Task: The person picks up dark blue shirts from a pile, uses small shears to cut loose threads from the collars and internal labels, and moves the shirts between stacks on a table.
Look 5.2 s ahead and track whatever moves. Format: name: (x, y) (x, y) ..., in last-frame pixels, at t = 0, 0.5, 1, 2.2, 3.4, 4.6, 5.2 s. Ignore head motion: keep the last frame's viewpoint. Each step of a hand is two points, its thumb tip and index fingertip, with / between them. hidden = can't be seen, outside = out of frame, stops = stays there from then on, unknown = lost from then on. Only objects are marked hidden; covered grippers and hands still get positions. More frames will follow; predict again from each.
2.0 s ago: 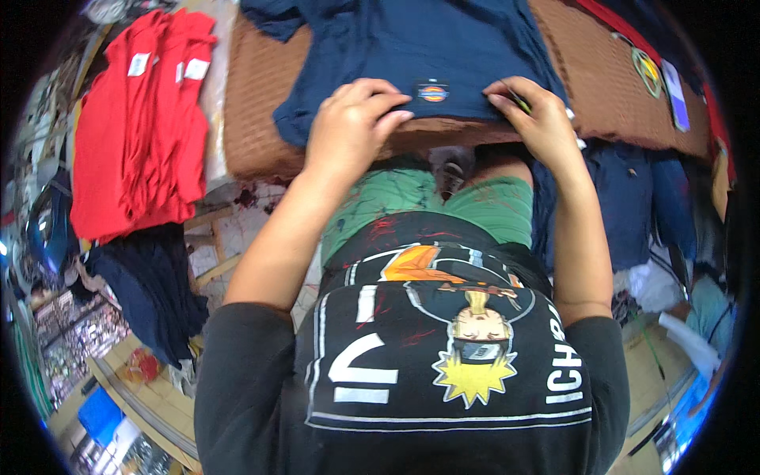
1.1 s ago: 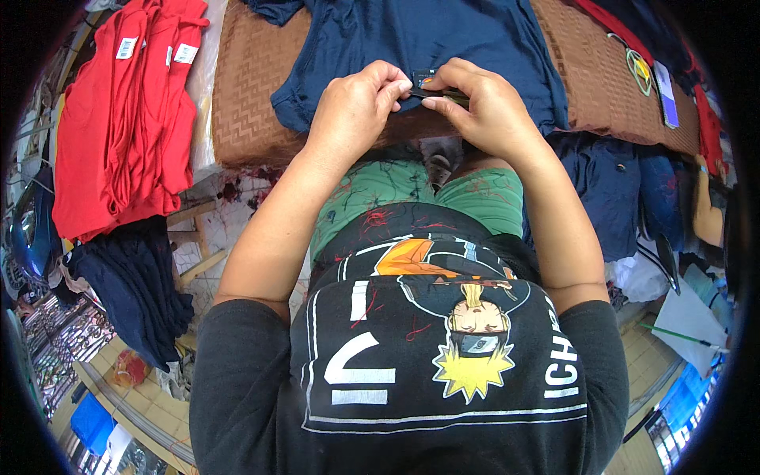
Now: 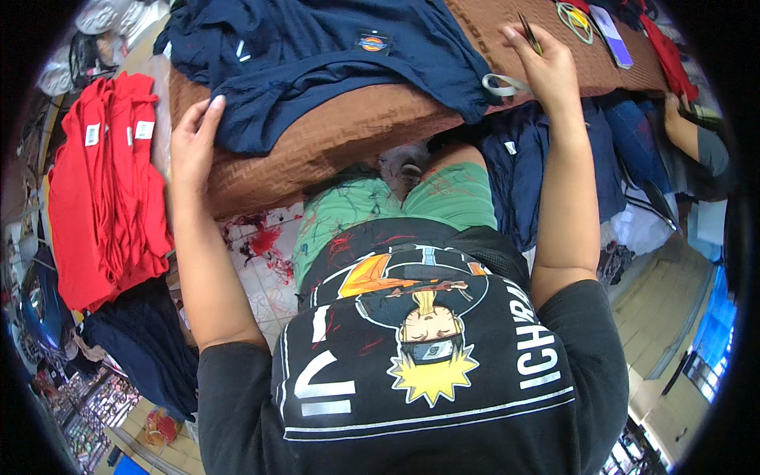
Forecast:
navy blue T-shirt with logo patch: (332, 45) (348, 15) (331, 48) (329, 55) (333, 51) stops
small yellow-green thread snips: (531, 36) (590, 42) (449, 51) (371, 70) (346, 107) (329, 109) (331, 115)
left hand: (219, 100)/(224, 99) (179, 98)/(180, 85) (265, 92)/(262, 70) (273, 169)/(268, 148) (322, 122)/(316, 109) (309, 111)/(309, 113) (305, 111)/(306, 112)
right hand: (498, 35)/(502, 32) (560, 31)/(555, 35) (425, 42)/(417, 34) (345, 79)/(338, 73) (335, 112)/(331, 101) (334, 113)/(331, 100) (333, 118)/(329, 105)

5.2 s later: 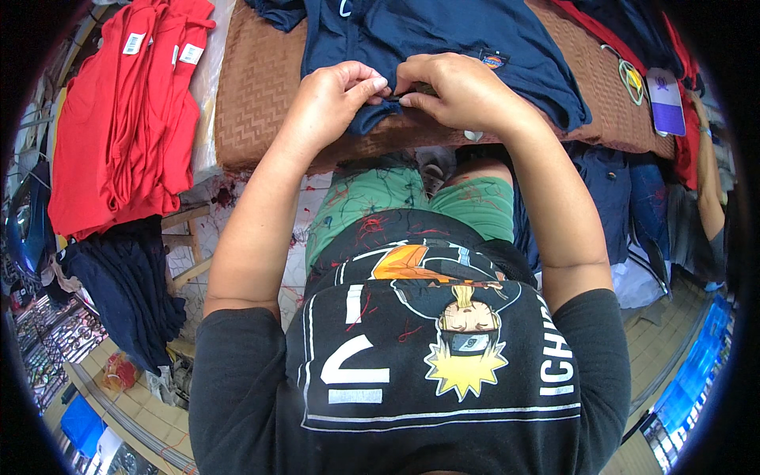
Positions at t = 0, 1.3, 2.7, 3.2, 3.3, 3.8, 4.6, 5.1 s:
small yellow-green thread snips: (406, 95) (423, 58) (428, 74) (405, 100) (405, 101) (437, 69) (426, 95) (406, 125)
left hand: (381, 82)/(379, 84) (379, 95)/(377, 92) (364, 108)/(363, 80) (371, 95)/(366, 93) (372, 93)/(366, 91) (336, 120)/(328, 117) (354, 102)/(362, 90) (363, 104)/(369, 90)
right hand: (408, 99)/(406, 85) (391, 73)/(381, 68) (426, 80)/(423, 61) (405, 107)/(400, 93) (404, 109)/(399, 94) (419, 81)/(420, 60) (400, 100)/(399, 86) (408, 128)/(396, 110)

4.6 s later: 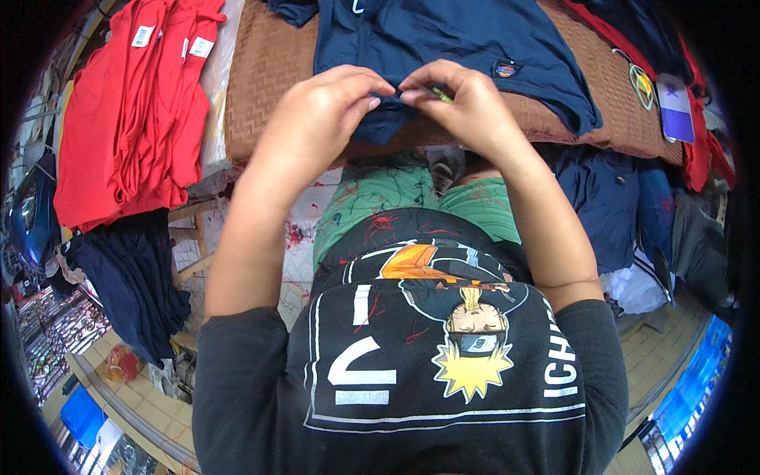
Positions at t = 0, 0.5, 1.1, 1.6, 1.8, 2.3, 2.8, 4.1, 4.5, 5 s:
small yellow-green thread snips: (438, 94) (418, 123) (419, 126) (419, 125) (420, 126) (419, 126) (425, 119) (446, 74) (421, 100) (425, 85)
left hand: (367, 98)/(375, 87) (375, 101)/(382, 87) (367, 88)/(383, 80) (366, 92)/(370, 81) (369, 93)/(379, 81) (366, 102)/(362, 94) (371, 107)/(373, 89) (275, 172)/(273, 158) (357, 91)/(368, 83) (391, 104)/(387, 91)
right hand: (413, 98)/(411, 84) (420, 127)/(409, 108) (421, 129)/(407, 110) (421, 130)/(407, 110) (422, 132)/(407, 110) (423, 133)/(408, 111) (411, 123)/(411, 98) (430, 82)/(432, 68) (405, 101)/(406, 91) (402, 92)/(409, 96)

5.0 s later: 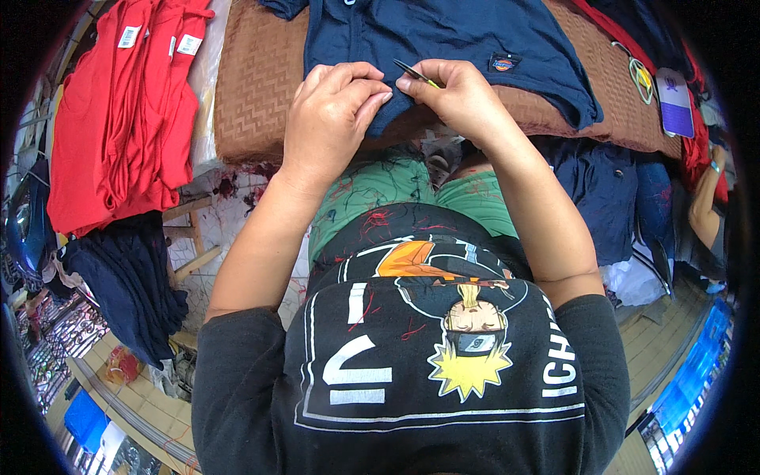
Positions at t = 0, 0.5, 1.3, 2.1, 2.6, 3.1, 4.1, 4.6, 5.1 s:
navy blue T-shirt with logo patch: (437, 36) (438, 32) (441, 28) (443, 24) (444, 24) (444, 31) (443, 34) (445, 32) (448, 22)
small yellow-green thread snips: (419, 76) (420, 72) (435, 58) (428, 72) (439, 83) (489, 75) (452, 105) (452, 98) (489, 62)
left hand: (383, 96)/(379, 84) (388, 92)/(382, 83) (378, 120)/(367, 95) (368, 71)/(375, 71) (372, 60)/(389, 65) (260, 185)/(267, 165) (401, 105)/(398, 76) (401, 103)/(400, 72) (380, 65)/(388, 48)
right hand: (395, 84)/(403, 88) (398, 80)/(403, 85) (409, 67)/(421, 81) (404, 80)/(406, 80) (425, 95)/(436, 72) (481, 87)/(485, 61) (439, 117)/(438, 87) (440, 107)/(441, 83) (440, 63)/(438, 56)

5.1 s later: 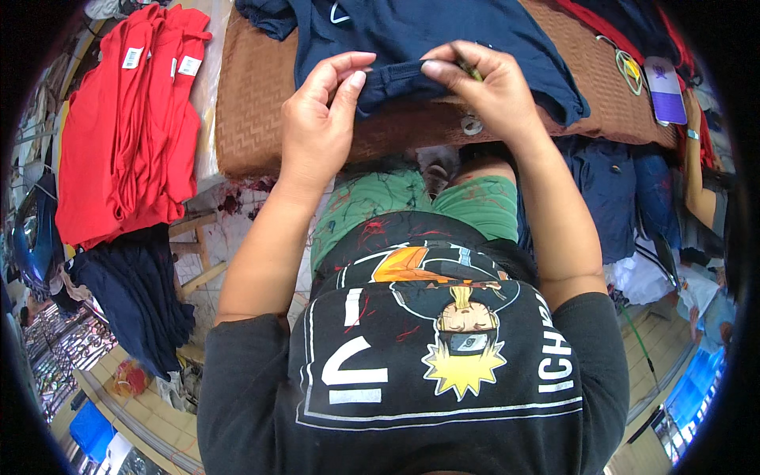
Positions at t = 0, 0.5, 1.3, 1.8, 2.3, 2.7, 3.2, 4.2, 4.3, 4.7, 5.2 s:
navy blue T-shirt with logo patch: (427, 33) (429, 34) (426, 41) (416, 50) (428, 36) (421, 44) (421, 48) (416, 51) (416, 51) (426, 52) (425, 41)
small yellow-green thread snips: (469, 68) (464, 61) (451, 60) (484, 46) (458, 97) (459, 68) (397, 114) (422, 77) (450, 59) (445, 89) (427, 122)
left hand: (365, 80)/(372, 63) (386, 92)/(393, 77) (389, 184)/(386, 169) outside (345, 85)/(343, 63) (358, 129)/(351, 101) (357, 113)/(357, 97) (323, 149)/(316, 159) (303, 149)/(297, 160) (371, 149)/(377, 124) (378, 123)/(374, 107)
right hand: (421, 73)/(421, 66) (427, 63)/(430, 55) (451, 76)/(450, 54) (478, 56)/(477, 32) (452, 99)/(449, 77) (439, 82)/(448, 60) (386, 120)/(382, 110) (410, 83)/(411, 66) (432, 67)/(432, 48) (427, 95)/(435, 82) (418, 137)/(424, 111)

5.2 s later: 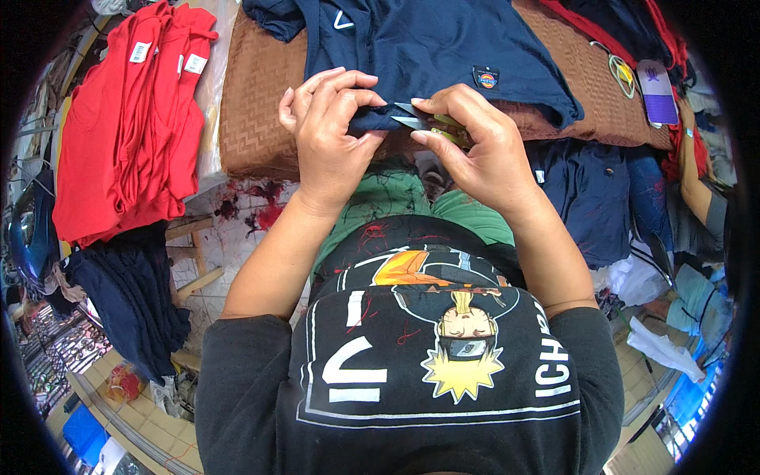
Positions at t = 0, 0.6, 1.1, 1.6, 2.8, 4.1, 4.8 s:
navy blue T-shirt with logo patch: (427, 45) (428, 35) (431, 19) (435, 10) (461, 50) (472, 55) (467, 55)
small yellow-green thread snips: (430, 121) (440, 98) (502, 73) (611, 82) (478, 119) (482, 113) (471, 110)
left hand: (381, 123)/(378, 107) (373, 90)/(375, 80) (398, 102)/(390, 85) (485, 178)/(501, 157) (411, 115)/(416, 98) (454, 93)/(443, 97) (452, 88)/(445, 92)
right hand: (421, 136)/(427, 111) (419, 100)/(420, 83) (469, 74)/(478, 78) (607, 92)/(597, 77) (445, 122)/(454, 117) (475, 115)/(479, 108) (465, 113)/(472, 106)

